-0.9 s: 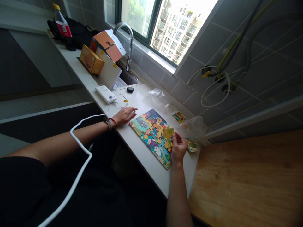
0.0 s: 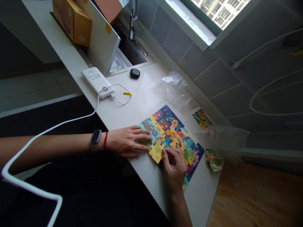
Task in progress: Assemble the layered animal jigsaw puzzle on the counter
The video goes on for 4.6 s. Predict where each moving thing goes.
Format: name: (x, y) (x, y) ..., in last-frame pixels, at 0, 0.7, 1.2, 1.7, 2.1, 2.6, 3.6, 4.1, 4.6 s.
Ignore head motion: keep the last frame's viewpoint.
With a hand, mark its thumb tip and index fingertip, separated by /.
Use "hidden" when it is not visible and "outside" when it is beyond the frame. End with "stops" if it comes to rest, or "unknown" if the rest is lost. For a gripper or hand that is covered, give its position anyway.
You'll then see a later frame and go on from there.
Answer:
yellow-green jigsaw piece: (157, 153) (222, 170) (198, 161) stops
green bush jigsaw piece: (188, 157) (188, 157) (188, 157) (188, 157) (177, 155) (152, 150) stops
left hand: (140, 155)/(152, 154) (147, 140)/(152, 143) (174, 107)/(172, 110) (173, 119)/(171, 122) (171, 124)/(169, 126) (168, 132)/(162, 133) (164, 134)/(161, 134) stops
right hand: (165, 151)/(164, 152) (230, 169)/(234, 175) (210, 159)/(211, 161) (185, 157)/(193, 153) (183, 152)/(184, 152) (159, 147)/(158, 147) (149, 153)/(151, 147) (149, 153)/(151, 146) (148, 154)/(151, 144)

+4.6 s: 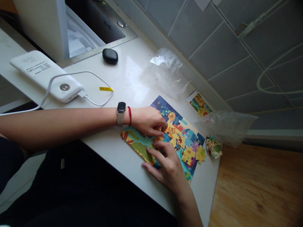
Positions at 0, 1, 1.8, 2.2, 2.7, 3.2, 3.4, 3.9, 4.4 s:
left hand: (163, 133)/(159, 134) (177, 100)/(169, 113) (173, 116)/(161, 122) (173, 120)/(160, 124) (174, 115)/(165, 122) (173, 119)/(164, 123) (172, 123)/(164, 125) (164, 119)/(170, 116) (171, 110)/(174, 112)
right hand: (146, 162)/(148, 150) (151, 162)/(151, 150) (175, 155)/(177, 144) (172, 158)/(175, 148) (175, 157)/(175, 157) (177, 162)/(177, 165) (173, 164)/(174, 162) (174, 158)/(172, 156) (173, 154)/(171, 153)

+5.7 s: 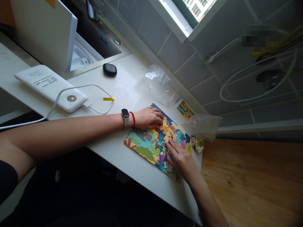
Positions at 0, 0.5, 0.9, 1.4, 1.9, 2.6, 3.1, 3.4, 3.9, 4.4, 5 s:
left hand: (159, 127)/(161, 126) (158, 126)/(159, 127) (159, 124)/(159, 125) (158, 121)/(156, 123) (160, 119)/(155, 121) (151, 137)/(163, 121) (141, 156)/(151, 147) (141, 154)/(147, 149) (140, 153)/(147, 148) (140, 156)/(152, 135) (140, 157)/(156, 135)
right hand: (167, 151)/(163, 142) (166, 152)/(161, 141) (165, 152)/(159, 143) (164, 151)/(157, 142) (162, 151)/(156, 143) (159, 153)/(155, 146) (159, 150)/(155, 147) (161, 150)/(155, 146) (160, 150)/(155, 147) (161, 150)/(156, 149) (161, 150)/(156, 149)

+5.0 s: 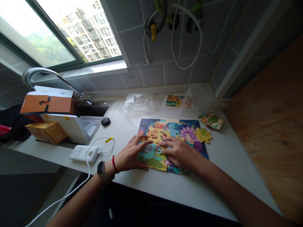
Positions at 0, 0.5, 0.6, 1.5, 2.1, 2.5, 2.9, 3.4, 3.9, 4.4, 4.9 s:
left hand: (149, 170)/(152, 143) (148, 171)/(152, 146) (148, 171)/(152, 146) (147, 169)/(153, 146) (147, 161)/(154, 144) (148, 160)/(154, 140) (152, 156)/(154, 136) (157, 165)/(158, 140) (158, 172)/(159, 142) (158, 172)/(159, 145) (156, 171)/(159, 149)
right hand: (166, 153)/(161, 155) (167, 154)/(162, 156) (167, 154)/(161, 155) (164, 151)/(159, 151) (164, 150)/(158, 145) (165, 149)/(157, 145) (165, 150)/(157, 145) (165, 149)/(157, 145) (170, 141)/(163, 136) (172, 137)/(164, 132) (172, 137)/(165, 134)

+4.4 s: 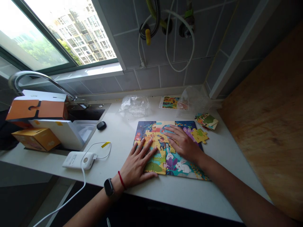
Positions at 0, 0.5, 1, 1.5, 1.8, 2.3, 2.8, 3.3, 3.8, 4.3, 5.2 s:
orange-yellow jigsaw piece: hidden hidden hidden hidden hidden hidden (206, 124) (206, 126) (205, 135) (209, 142) (196, 130)
left hand: (157, 176)/(157, 148) (154, 175)/(157, 152) (154, 173)/(157, 152) (148, 164)/(151, 146) (133, 127)/(138, 130) (130, 125)/(135, 131) (125, 124)/(131, 130) (121, 121)/(128, 127) (129, 124)/(136, 133) (131, 124)/(137, 133) (126, 122)/(133, 129)
right hand: (169, 139)/(161, 134) (169, 139)/(163, 136) (168, 140)/(162, 137) (186, 125)/(179, 123) (198, 119)/(193, 117) (205, 124)/(208, 118) (201, 125)/(206, 123) (205, 131)/(211, 127) (201, 137)/(203, 132) (208, 147)/(209, 142) (183, 130)/(195, 121)

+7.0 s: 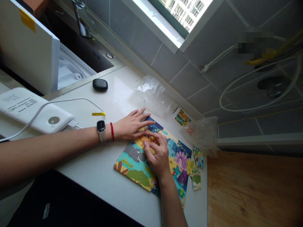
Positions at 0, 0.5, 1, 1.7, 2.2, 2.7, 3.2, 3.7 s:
left hand: (146, 132)/(154, 124) (140, 122)/(150, 126) (139, 124)/(148, 129) (137, 125)/(147, 129) (137, 125)/(147, 129) (138, 125)/(146, 130) (138, 125)/(146, 129) (141, 127)/(148, 130)
right hand: (147, 143)/(142, 144) (147, 143)/(142, 142) (146, 144)/(142, 142) (121, 176)/(123, 149) (117, 172)/(115, 160) (113, 173)/(113, 162) (143, 161)/(139, 155) (168, 169)/(176, 160)

